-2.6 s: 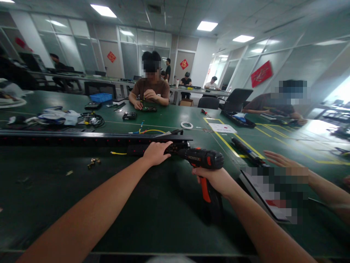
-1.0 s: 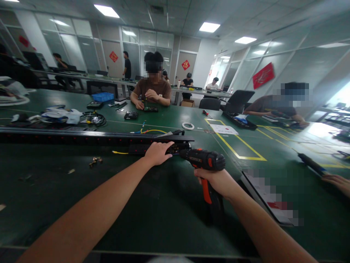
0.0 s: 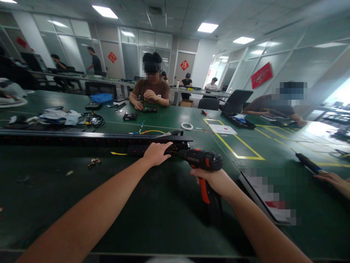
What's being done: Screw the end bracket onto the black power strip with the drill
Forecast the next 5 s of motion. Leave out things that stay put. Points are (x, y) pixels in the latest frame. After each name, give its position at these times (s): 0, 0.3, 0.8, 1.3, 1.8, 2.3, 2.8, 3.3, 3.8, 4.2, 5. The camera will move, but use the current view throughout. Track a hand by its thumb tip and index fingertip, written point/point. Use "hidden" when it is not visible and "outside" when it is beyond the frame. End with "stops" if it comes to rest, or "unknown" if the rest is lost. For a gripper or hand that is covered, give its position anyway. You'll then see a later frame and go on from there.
black and orange cordless drill: (206, 169) (205, 169) (206, 169) (207, 168) (209, 172) (211, 175) stops
right hand: (192, 172)/(195, 176) (190, 171)/(193, 173) (192, 171)/(193, 173) (191, 166)/(193, 172) (199, 173)/(195, 172) (205, 172)/(200, 170) (205, 172)/(201, 170) (203, 172)/(199, 170) stops

